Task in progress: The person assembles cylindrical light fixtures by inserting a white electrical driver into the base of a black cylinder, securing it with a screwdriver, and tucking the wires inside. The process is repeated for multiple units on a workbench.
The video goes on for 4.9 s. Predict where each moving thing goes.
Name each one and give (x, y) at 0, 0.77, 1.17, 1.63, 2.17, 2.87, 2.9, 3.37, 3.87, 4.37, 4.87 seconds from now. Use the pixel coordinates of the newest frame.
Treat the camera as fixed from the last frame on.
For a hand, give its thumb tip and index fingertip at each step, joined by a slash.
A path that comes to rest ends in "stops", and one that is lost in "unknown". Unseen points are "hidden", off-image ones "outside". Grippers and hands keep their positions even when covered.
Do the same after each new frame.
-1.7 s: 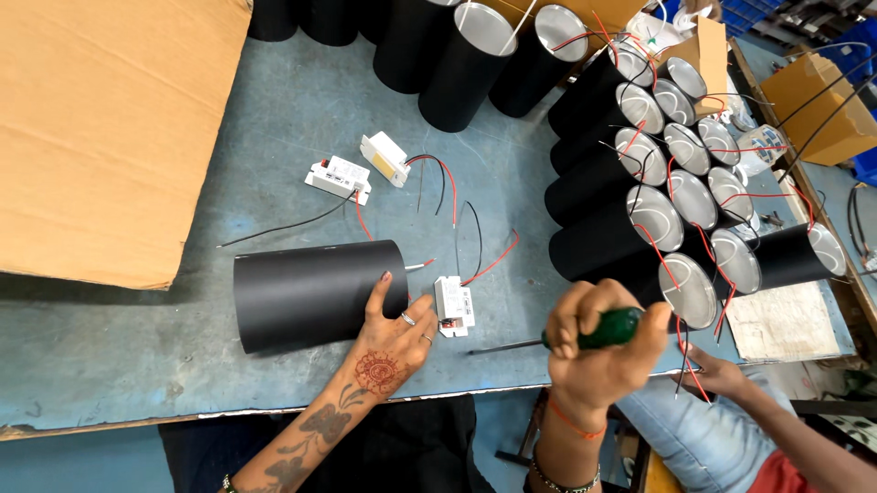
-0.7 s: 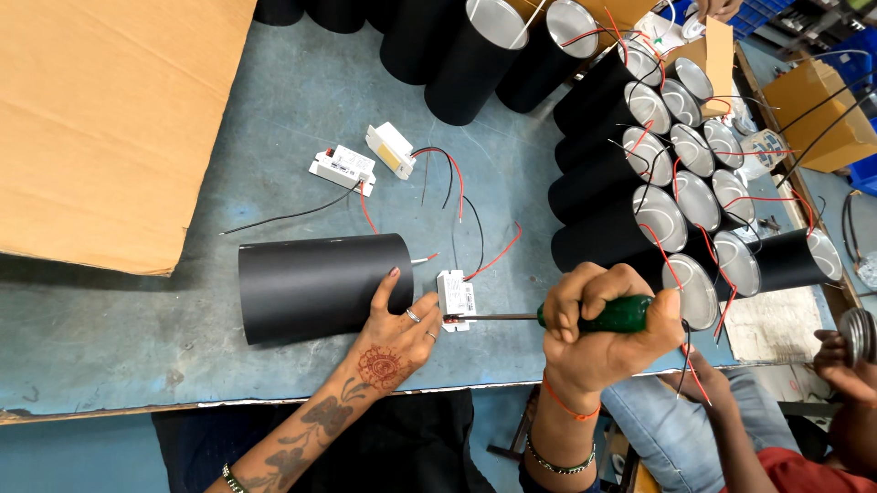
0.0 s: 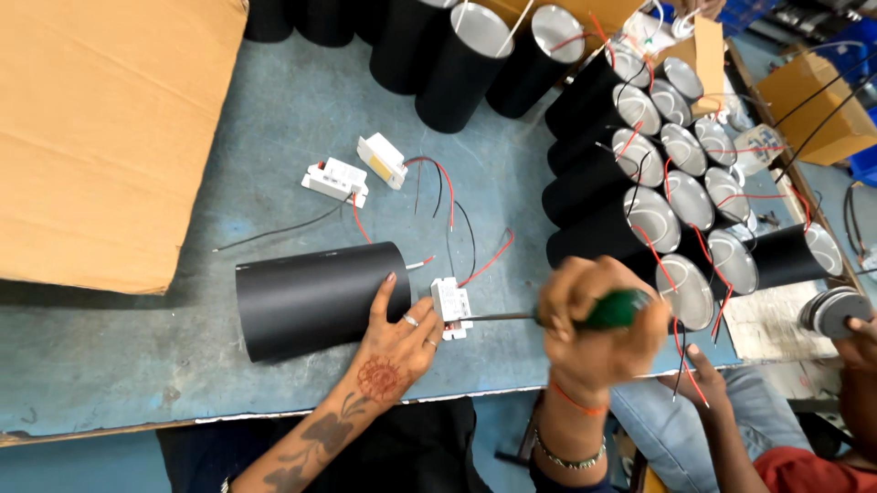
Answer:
green-handled screwdriver: (551, 315) (471, 287) (489, 330) (491, 361) (481, 352) (476, 347) (476, 348) (478, 348) (483, 344) (557, 349) (513, 334)
black cylinder housing: (322, 300) (336, 295) (345, 270) (316, 328) (328, 262) (327, 262) (326, 260) (325, 253) stops
left hand: (429, 333)/(436, 316) (335, 351)/(345, 238) (313, 297)/(368, 247) (371, 394)/(402, 275) (427, 337)/(444, 313) (418, 330)/(425, 319) (418, 329)/(424, 319) (416, 318)/(413, 312) (413, 322)/(421, 310) stops
right hand: (657, 310)/(585, 315) (448, 286)/(446, 278) (460, 310)/(464, 304) (460, 344)/(457, 337) (465, 339)/(451, 323) (438, 340)/(449, 291) (438, 339)/(448, 292) (441, 340)/(446, 295) (448, 335)/(459, 289) (750, 346)/(618, 360) (681, 298)/(582, 332)

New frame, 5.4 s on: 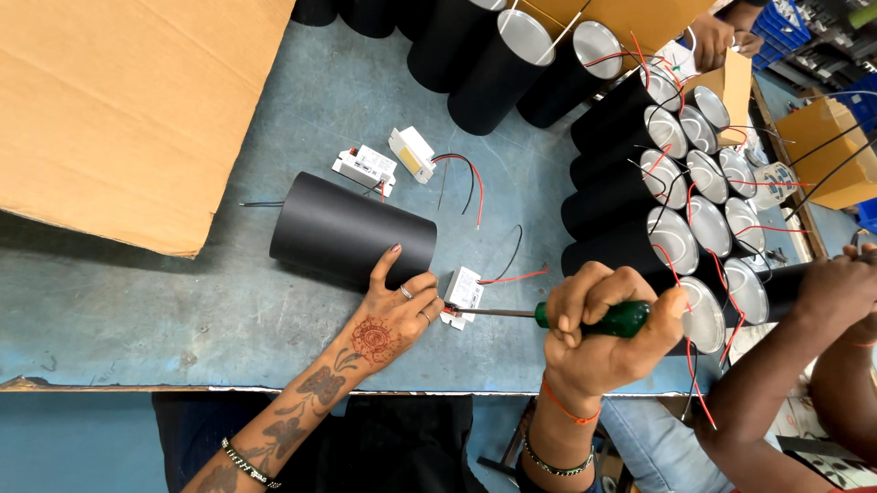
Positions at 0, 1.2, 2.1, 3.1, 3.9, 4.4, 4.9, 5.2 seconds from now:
green-handled screwdriver: (552, 315) (525, 257) (518, 229) stops
black cylinder housing: (354, 233) (356, 234) (423, 244) (396, 249) stops
white driver with wires: (462, 296) (465, 302) (540, 243) (379, 258) (396, 276) (437, 230) (437, 230) (422, 218)
yellow adhesive backing strip: hidden hidden hidden (392, 249) (483, 248) (471, 403) hidden hidden
left hand: (433, 311)/(435, 306) (429, 319)/(459, 292) (442, 302)/(408, 183) (354, 237)/(392, 208) (384, 261)/(415, 229) (433, 213)/(461, 182) (442, 199)/(455, 183) (421, 196)/(436, 169)
right hand: (694, 304)/(594, 330) (607, 277)/(593, 272) (520, 276)/(548, 260) (386, 289)/(397, 272) (516, 260)/(521, 254) (495, 411)/(484, 405) (501, 378)/(500, 385) (470, 370)/(477, 357)

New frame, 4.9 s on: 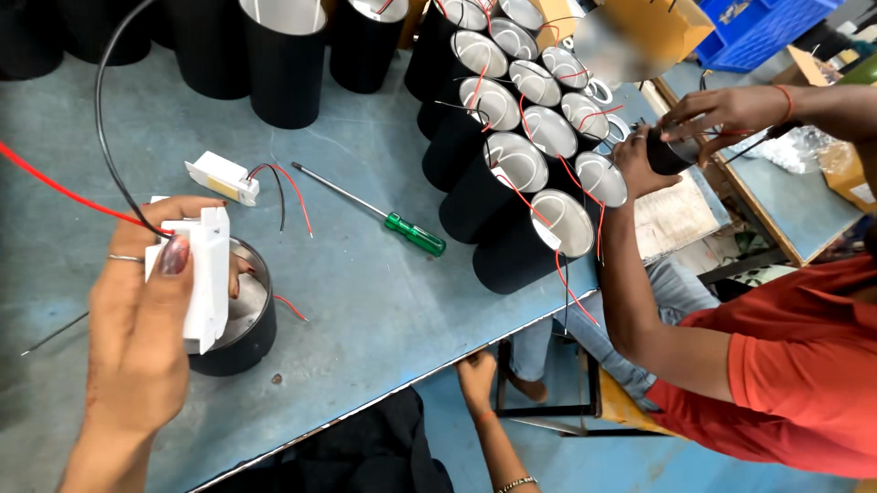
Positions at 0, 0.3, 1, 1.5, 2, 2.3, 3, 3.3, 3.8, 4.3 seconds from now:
black cylinder housing: (230, 312) (230, 312) (209, 285) (201, 301) (176, 316) (172, 314) (219, 305) (208, 300) (328, 193) (386, 124)
white driver with wires: (196, 281) (179, 273) (314, 317) (294, 280) (210, 282) (186, 279) (212, 298) hidden hidden hidden
left hand: (175, 246)/(212, 213) (161, 250)/(187, 205) (307, 332)/(308, 276) (222, 320)/(145, 230) (179, 338)/(152, 316) (179, 337)/(180, 319) (263, 355)/(141, 253) (265, 348)/(152, 266) (226, 331)/(127, 275) (233, 322)/(161, 272)
right hand: (456, 344)/(458, 350) (422, 352)/(424, 336) (344, 394)/(357, 292) (301, 310)/(304, 240) (248, 312)/(231, 244) (218, 307)/(209, 264) (249, 289)/(247, 281) (181, 336)/(213, 314) (345, 228)/(345, 185) (381, 115)/(388, 64)

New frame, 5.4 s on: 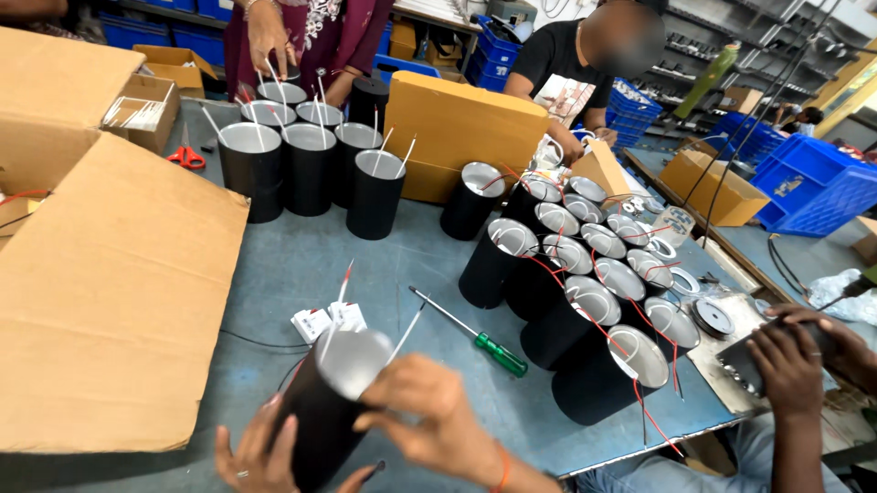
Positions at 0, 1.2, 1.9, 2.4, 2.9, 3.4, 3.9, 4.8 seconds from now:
black cylinder housing: (329, 407) (293, 443) (325, 427) (305, 422) (299, 410) (306, 414) (294, 431) (315, 408)
white driver with wires: (348, 316) (424, 391) (453, 412) (448, 419) (446, 408) (431, 407) stops
left hand: (360, 450)/(279, 413) (319, 490)/(336, 366) (326, 484)/(341, 379) (388, 453)/(399, 402) (405, 464)/(406, 454) (389, 467)/(408, 418) (334, 488)/(367, 390) (406, 437)/(412, 425)
right hand: (361, 424)/(368, 397) (439, 393)/(421, 383) (435, 426)/(436, 384) (435, 429)/(434, 395) (452, 437)/(446, 422) (413, 415)/(410, 406) (416, 436)/(411, 430) (433, 433)/(429, 427)

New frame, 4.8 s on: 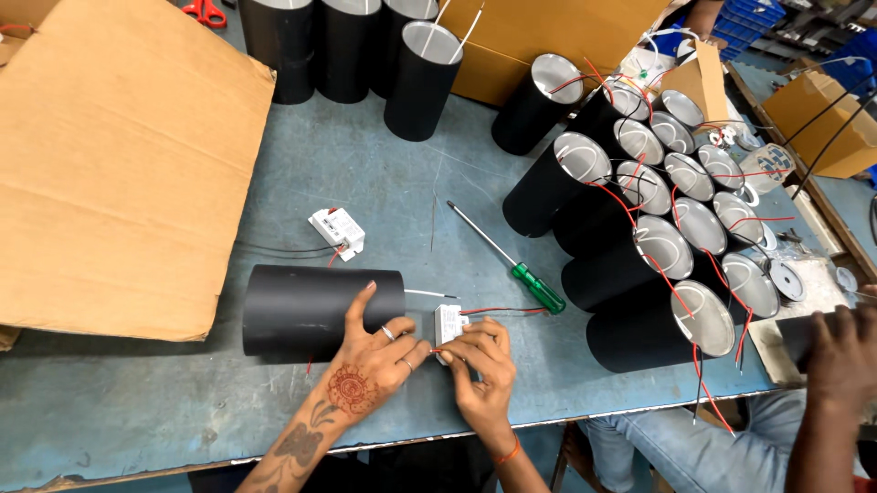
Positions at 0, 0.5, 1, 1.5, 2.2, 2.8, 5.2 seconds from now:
green-handled screwdriver: (511, 262) (511, 262) (511, 262) (515, 262) (623, 323) (598, 317) (481, 382)
black cylinder housing: (323, 314) (325, 316) (324, 317) (330, 313) (317, 319) (343, 313) hidden
white driver with wires: (448, 330) (449, 335) (439, 352) (441, 351) (441, 351) (441, 351) (443, 340)
left hand: (417, 354)/(424, 344) (416, 358)/(431, 344) (408, 365)/(427, 352) (406, 368)/(426, 354) (407, 372)/(423, 363) (392, 377)/(405, 360) unknown
right hand: (444, 354)/(442, 348) (449, 356)/(445, 349) (447, 359)/(451, 330) (517, 275)/(524, 259) (651, 300)/(678, 287) (584, 282)/(590, 274) (448, 391)/(433, 371)

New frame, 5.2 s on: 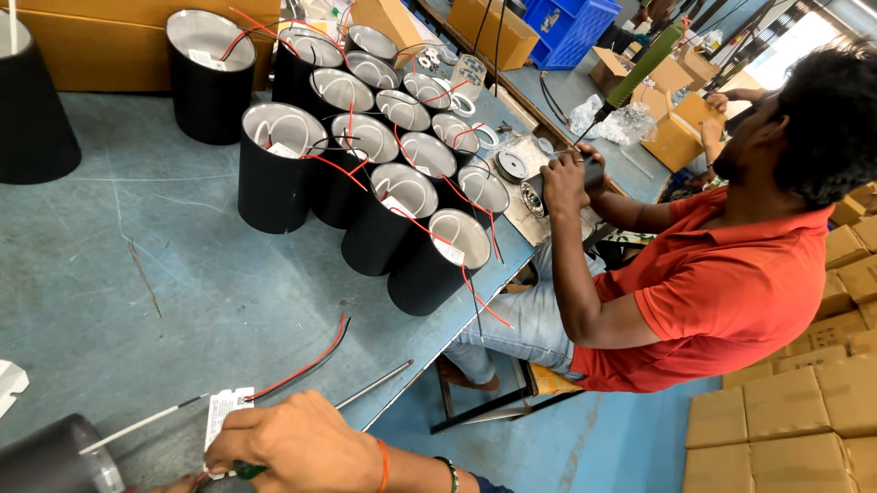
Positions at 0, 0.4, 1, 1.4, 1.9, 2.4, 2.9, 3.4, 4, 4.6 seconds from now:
green-handled screwdriver: (295, 438) (313, 415) (277, 457) (287, 453) (291, 449) (296, 446) (380, 444) (370, 423) (329, 429) (325, 434)
white driver with wires: (229, 422) (226, 438) (223, 456) (236, 451) (238, 451) (241, 448) stops
right hand: (259, 479)/(227, 473) (243, 454)/(233, 408) outside/(218, 428) (250, 491)/(221, 427) (258, 485)/(227, 424) (260, 485)/(231, 424) (420, 394)/(385, 438) (475, 336)/(438, 414) (433, 336)/(403, 411) (432, 343)/(399, 421)

